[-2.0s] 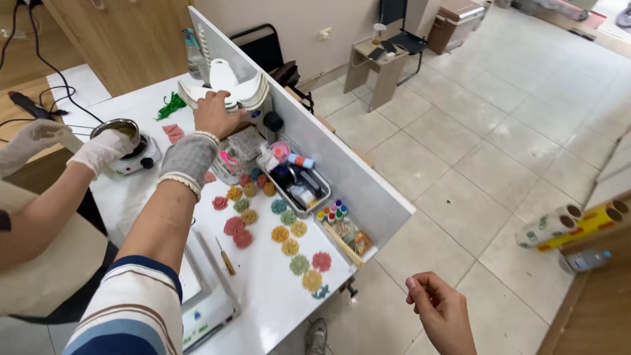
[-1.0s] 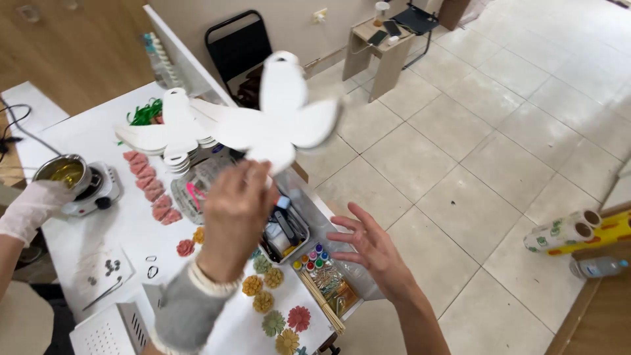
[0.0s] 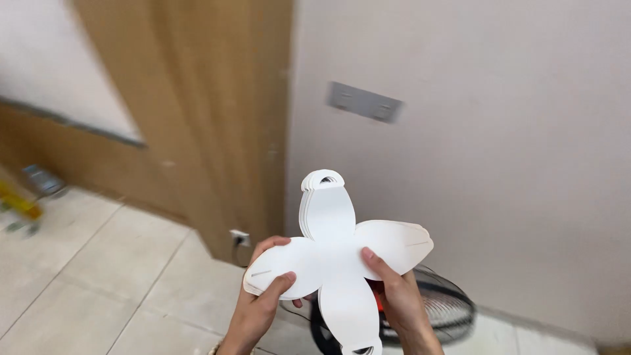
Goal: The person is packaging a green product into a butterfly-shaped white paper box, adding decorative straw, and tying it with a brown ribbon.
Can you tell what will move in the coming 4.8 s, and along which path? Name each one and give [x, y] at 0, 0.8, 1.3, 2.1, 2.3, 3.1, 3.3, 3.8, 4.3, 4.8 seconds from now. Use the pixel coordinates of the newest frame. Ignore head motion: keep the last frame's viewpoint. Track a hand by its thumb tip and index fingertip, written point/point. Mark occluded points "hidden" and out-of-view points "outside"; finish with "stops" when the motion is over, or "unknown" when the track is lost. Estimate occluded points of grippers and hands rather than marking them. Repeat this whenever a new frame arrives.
stack of white butterfly-shaped box blanks: [337, 258] outside hidden hidden hidden hidden hidden hidden hidden hidden
left hand: [293, 277]/[289, 240] outside unknown
right hand: [366, 253]/[364, 247] outside unknown

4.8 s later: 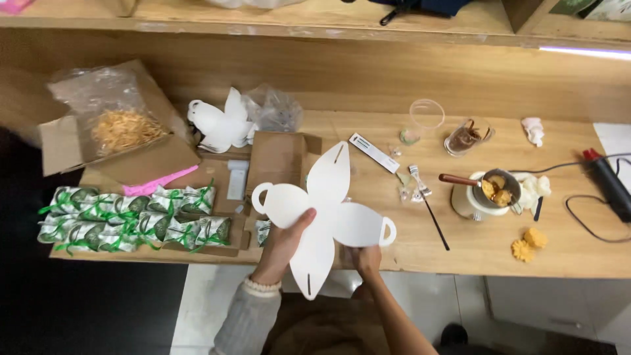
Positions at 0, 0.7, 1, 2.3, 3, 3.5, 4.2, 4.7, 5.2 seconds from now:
white and green folding paper box: [321, 215] [312, 264] [298, 271] [308, 274] [315, 282] [315, 292] [312, 282] [314, 275] [320, 260]
small clear packet with pink contents: hidden [317, 244] [300, 257] hidden hidden hidden hidden hidden hidden
left hand: [311, 214]/[315, 212] [289, 260]/[308, 251] [289, 262]/[300, 249] [291, 277]/[295, 242] [324, 254]/[303, 243] [336, 297]/[313, 265] [291, 237]/[307, 244] [278, 229]/[296, 239] [304, 247]/[308, 237]
right hand: [351, 248]/[353, 247] [327, 267]/[324, 255] [314, 302]/[295, 281] [317, 265]/[335, 219] [355, 269]/[334, 219] [352, 271]/[327, 221] [343, 256]/[327, 239] [328, 250]/[314, 236] [341, 229]/[332, 214]

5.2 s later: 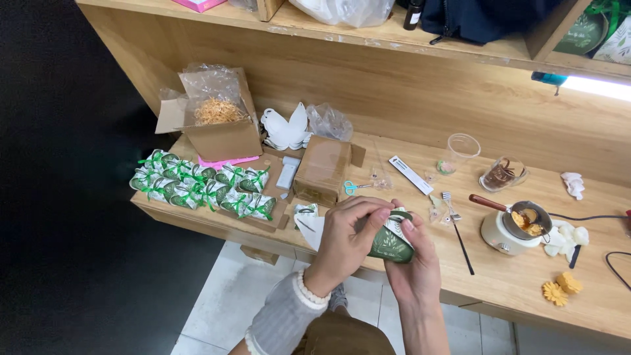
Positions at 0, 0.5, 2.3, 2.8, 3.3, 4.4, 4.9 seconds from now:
white and green folding paper box: [388, 239] [376, 232] [388, 208] [391, 223] [383, 250] [352, 227] [404, 266]
small clear packet with pink contents: hidden hidden [367, 209] [370, 223] [362, 248] hidden hidden
left hand: [386, 211]/[389, 209] [363, 215]/[383, 209] unknown
right hand: [408, 225]/[402, 213] [402, 220]/[396, 208] [414, 191]/[406, 186] [417, 204]/[409, 199] [404, 232]/[386, 223] [360, 225]/[358, 203] [420, 259]/[417, 251]

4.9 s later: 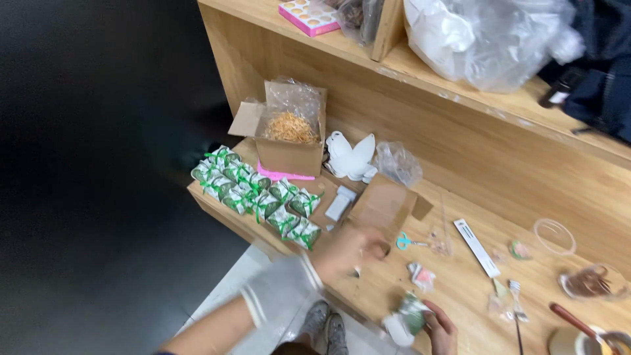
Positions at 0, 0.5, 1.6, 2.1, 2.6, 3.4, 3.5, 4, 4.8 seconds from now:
white and green folding paper box: [409, 316] hidden hidden hidden hidden hidden [344, 213] stops
clump of decorative straw: hidden hidden [255, 132] [234, 109] [230, 90] [371, 231] [369, 231] [355, 219] [326, 226]
left hand: [376, 252]/[377, 242] [279, 150]/[279, 140] [250, 135]/[254, 128] [235, 106]/[232, 102] [207, 59]/[212, 86] [360, 228]/[357, 201] [342, 222]/[345, 203] [340, 204]/[361, 206] [320, 197]/[350, 194]

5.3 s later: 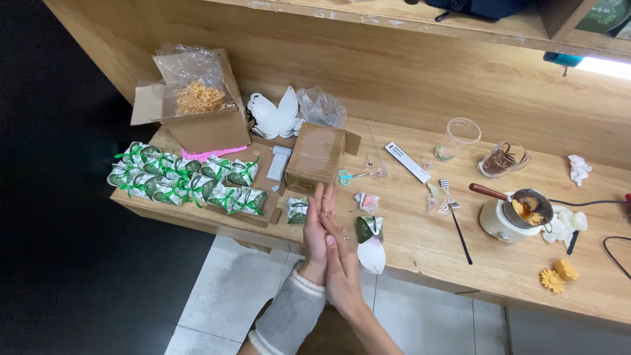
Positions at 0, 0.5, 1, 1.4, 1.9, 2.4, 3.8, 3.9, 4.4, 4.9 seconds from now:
white and green folding paper box: [370, 234] [370, 234] [372, 235] [369, 223] [300, 232] [294, 246] [432, 193] [439, 195] [446, 200] [464, 193]
small clear packet with pink contents: hidden hidden hidden [366, 256] [351, 258] [353, 258] [363, 232] [366, 232] [376, 235] [382, 228]
clump of decorative straw: [358, 246] [385, 267] [409, 284] [391, 250] [361, 248] hidden [367, 217] [372, 219] [381, 220] [388, 214]
black tweezers: [573, 243] [573, 243] [573, 243] [573, 243] [573, 243] [573, 243] [573, 243] [573, 243] [586, 232] [530, 243]
left hand: [308, 202]/[325, 188] [369, 229]/[366, 204] [359, 259]/[353, 220] [360, 246]/[353, 221] [351, 247]/[348, 223] [352, 250]/[345, 215] [353, 219]/[358, 211] [359, 218]/[365, 213] [368, 216]/[369, 215] [373, 211]/[376, 210]
right hand: [330, 234]/[323, 213] [373, 226]/[361, 218] [412, 283]/[401, 289] [386, 259]/[389, 251] [365, 250]/[365, 240] [396, 280]/[364, 240] [566, 261]/[569, 264] [565, 262]/[569, 266] [554, 261]/[561, 270] [498, 261]/[484, 258]

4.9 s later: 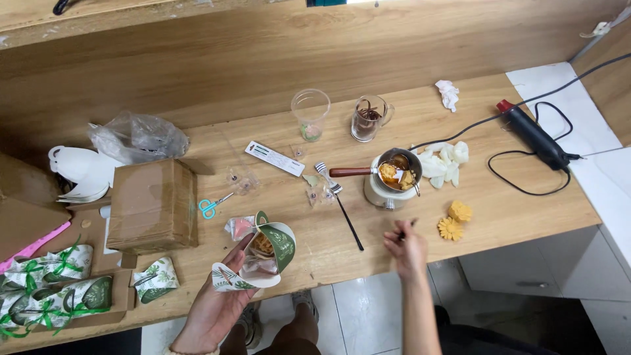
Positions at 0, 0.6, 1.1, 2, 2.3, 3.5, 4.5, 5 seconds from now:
white and green folding paper box: [266, 251] [251, 262] [246, 249] [201, 281] [193, 299] [228, 258] [233, 283] [233, 283]
small clear packet with pink contents: [258, 266] [244, 278] [253, 266] [208, 297] [212, 322] [236, 275] hidden hidden
clump of decorative straw: [261, 245] [246, 254] [250, 241] [203, 270] [206, 294] [232, 251] hidden hidden
black tweezers: [407, 230] [403, 214] [390, 250] outside outside [234, 301] [311, 232] hidden
left hand: [235, 256]/[249, 243] [220, 264]/[238, 250] [236, 264]/[240, 239] [176, 289]/[185, 257] [187, 313]/[179, 273] [209, 265]/[213, 240] [120, 244]/[109, 235] [40, 207]/[43, 194]
right hand: [411, 222]/[399, 222] [399, 206]/[389, 209] [375, 244]/[375, 240] [300, 343]/[293, 307] [251, 339]/[243, 309] [271, 296]/[269, 279] [310, 208]/[312, 204] [45, 206]/[21, 204]

